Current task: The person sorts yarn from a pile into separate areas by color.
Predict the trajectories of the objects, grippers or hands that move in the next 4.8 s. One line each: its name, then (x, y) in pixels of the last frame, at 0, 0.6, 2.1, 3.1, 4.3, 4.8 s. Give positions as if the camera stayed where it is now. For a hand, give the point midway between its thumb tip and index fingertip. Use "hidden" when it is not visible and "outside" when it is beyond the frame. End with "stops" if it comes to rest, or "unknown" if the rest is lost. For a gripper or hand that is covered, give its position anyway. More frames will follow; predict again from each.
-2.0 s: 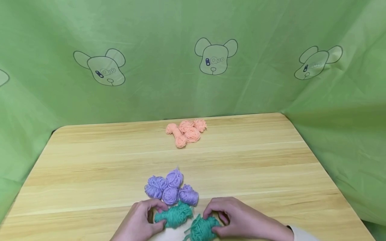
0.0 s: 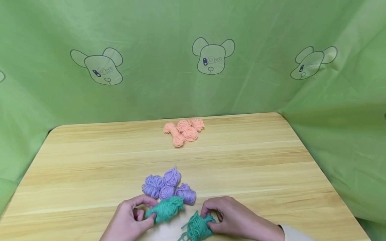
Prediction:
slim green yarn skein: (165, 210) (154, 198) (111, 183) (87, 186) (70, 193) (69, 193)
left hand: (168, 210) (156, 201) (118, 188) (96, 191) (79, 193) (77, 194)

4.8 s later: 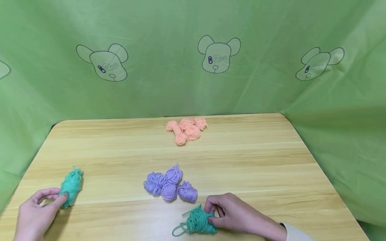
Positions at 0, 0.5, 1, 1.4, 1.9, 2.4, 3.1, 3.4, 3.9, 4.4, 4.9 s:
thick green yarn skein: (201, 221) (200, 221) (200, 222) (200, 222) (198, 224) (191, 224) (175, 215) (159, 207) (131, 200) (112, 185) (104, 183)
right hand: (216, 217) (216, 217) (216, 218) (216, 218) (214, 220) (209, 221) (194, 213) (180, 207) (151, 201) (132, 187) (123, 186)

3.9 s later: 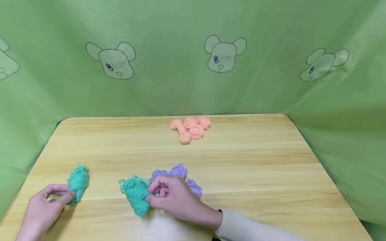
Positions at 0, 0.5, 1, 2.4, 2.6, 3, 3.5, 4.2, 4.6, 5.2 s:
thick green yarn skein: (138, 195) (119, 181) (111, 179) (95, 182) stops
left hand: (85, 188) (86, 188) (86, 187) (86, 187) (86, 187) (86, 187) (83, 186) (87, 179) (100, 176) (126, 173)
right hand: (157, 198) (138, 183) (129, 182) (111, 188) (110, 188) (110, 188) (114, 186) (117, 182) (129, 176) (146, 173)

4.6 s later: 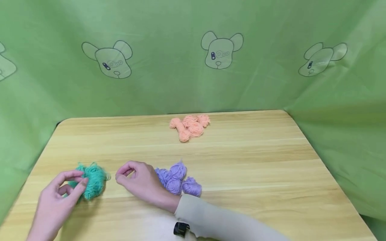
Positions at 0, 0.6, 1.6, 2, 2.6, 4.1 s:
left hand: (99, 176) (125, 172) (158, 175) (170, 182) (180, 187) (186, 186)
right hand: (128, 176) (145, 172) (180, 169) (189, 169) (198, 179) (205, 188)

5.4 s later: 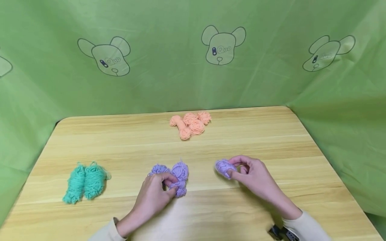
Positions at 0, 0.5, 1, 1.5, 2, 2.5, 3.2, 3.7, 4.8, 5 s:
small purple yarn ball: (226, 169) (249, 163) (264, 160) (274, 160) (279, 161) stops
pair of purple yarn balls: (179, 179) (179, 179) (180, 178) (181, 178) (182, 177) (189, 176) (192, 173) (195, 165) (222, 167) (228, 167)
left hand: (187, 186) (186, 186) (187, 186) (188, 185) (188, 184) (195, 183) (198, 181) (203, 175) (230, 174) (236, 173)
right hand: (237, 168) (260, 162) (275, 160) (285, 160) (290, 160) (290, 160) (288, 159) stops

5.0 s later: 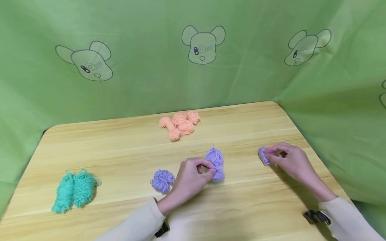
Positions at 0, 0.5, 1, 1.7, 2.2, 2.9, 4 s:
pair of purple yarn balls: (215, 165) (230, 162) (242, 161) (252, 158) stops
left hand: (224, 170) (239, 168) (250, 167) (261, 163) (265, 163) (257, 160) (233, 151)
right hand: (274, 154) (273, 155) (272, 156) (271, 157) (270, 157) (266, 156) (266, 156)

